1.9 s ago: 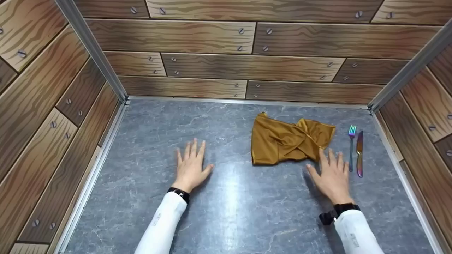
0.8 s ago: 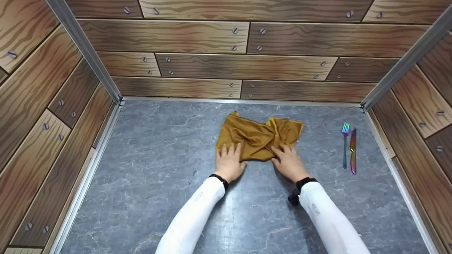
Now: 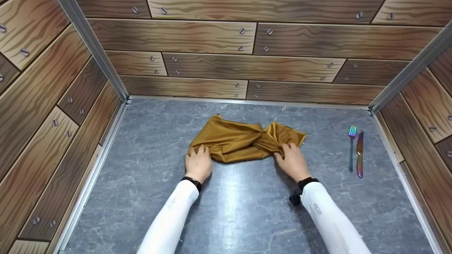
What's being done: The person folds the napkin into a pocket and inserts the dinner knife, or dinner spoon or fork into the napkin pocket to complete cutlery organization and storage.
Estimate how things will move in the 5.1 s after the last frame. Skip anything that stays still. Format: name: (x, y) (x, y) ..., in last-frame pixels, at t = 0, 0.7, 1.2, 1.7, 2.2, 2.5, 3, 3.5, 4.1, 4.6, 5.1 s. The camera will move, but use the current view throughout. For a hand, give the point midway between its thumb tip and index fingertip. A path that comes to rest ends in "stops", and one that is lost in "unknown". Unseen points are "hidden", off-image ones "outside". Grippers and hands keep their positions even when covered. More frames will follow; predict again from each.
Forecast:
mustard-gold cloth napkin: (244, 141) (239, 142) (239, 146) (239, 152) (240, 150) (243, 142) (245, 141) (244, 141) (246, 139) (245, 142) (245, 143)
left hand: (216, 154) (211, 155) (206, 151) (207, 152) (212, 135) (208, 128) (219, 149) (213, 164) (210, 145) (245, 161) (270, 153)
right hand: (282, 151) (307, 144) (295, 146) (289, 153) (294, 145) (295, 131) (289, 154) (291, 163) (306, 143) (293, 141) (270, 153)

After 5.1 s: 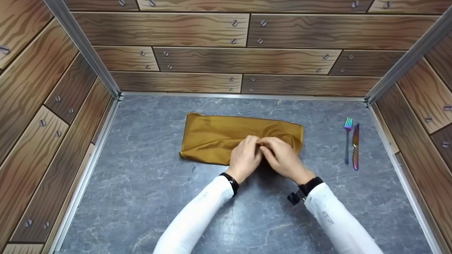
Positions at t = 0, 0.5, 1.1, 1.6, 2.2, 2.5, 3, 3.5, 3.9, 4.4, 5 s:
mustard-gold cloth napkin: (240, 138) (241, 137) (241, 139) (246, 144) (247, 148) (247, 153) (247, 145) (248, 138) (247, 135) (249, 151) (249, 155)
left hand: (266, 148) (235, 149) (206, 146) (204, 153) (197, 155) (202, 171) (208, 161) (201, 149) (194, 148) (202, 187) (198, 175)
right hand: (266, 148) (275, 155) (295, 151) (307, 159) (303, 169) (294, 179) (294, 169) (303, 160) (315, 162) (309, 189) (305, 170)

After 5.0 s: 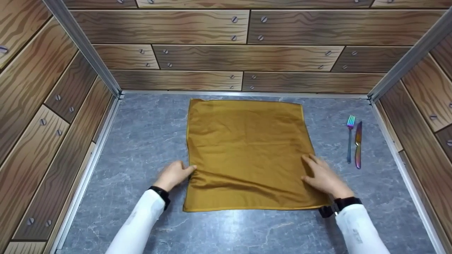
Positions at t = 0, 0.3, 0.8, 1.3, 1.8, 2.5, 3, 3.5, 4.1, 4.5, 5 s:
mustard-gold cloth napkin: (250, 154) (250, 154) (249, 154) (249, 156) (249, 155) (248, 156) (249, 156) (249, 158) (250, 161) (248, 161) (246, 164)
left hand: (198, 174) (201, 171) (195, 169) (212, 169) unknown
right hand: (307, 168) (306, 169) (305, 169) (303, 176) (303, 181) (299, 158) (308, 123) (312, 115) (302, 117) (291, 120) (268, 141)

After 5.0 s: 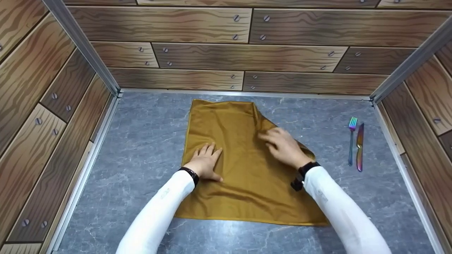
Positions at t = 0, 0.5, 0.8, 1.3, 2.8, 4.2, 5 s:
mustard-gold cloth napkin: (246, 166) (244, 168) (244, 169) (244, 171) (242, 174) (252, 158) (248, 162)
right hand: (269, 143) (269, 151) (273, 168) (275, 179) (277, 176) (309, 111) (291, 130)

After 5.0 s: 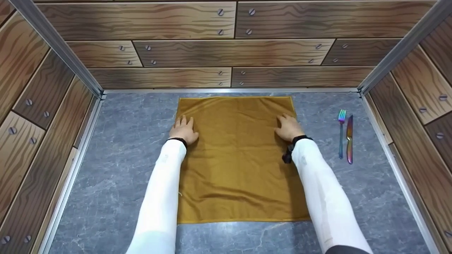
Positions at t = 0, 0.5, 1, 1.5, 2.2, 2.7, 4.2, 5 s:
mustard-gold cloth napkin: (240, 159) (241, 161) (241, 165) stops
left hand: (203, 129) (204, 130) (204, 126) (195, 126) (200, 120) (204, 118) (193, 104) (194, 106)
right hand: (281, 125) (282, 126) (287, 125) (295, 121) (289, 124) (289, 119) (304, 101) (297, 117)

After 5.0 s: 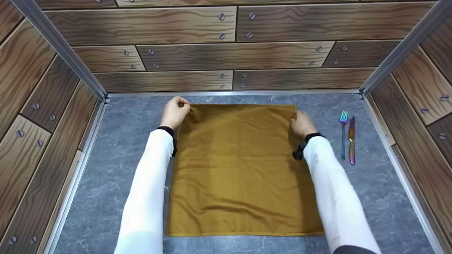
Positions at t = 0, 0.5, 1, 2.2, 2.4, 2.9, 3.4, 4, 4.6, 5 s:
mustard-gold cloth napkin: (242, 169) (241, 171) (240, 174) (241, 177) (241, 176) (244, 164) (241, 144) (240, 148) (242, 155) (242, 159)
left hand: (196, 109) (192, 112) (190, 113) (195, 116) (194, 113) (186, 105) (180, 93) (181, 104) (181, 132) (181, 154)
right hand: (298, 119) (298, 120) (297, 120) (294, 125) (298, 118) (305, 101) (307, 92) (308, 104) (316, 128) (319, 147)

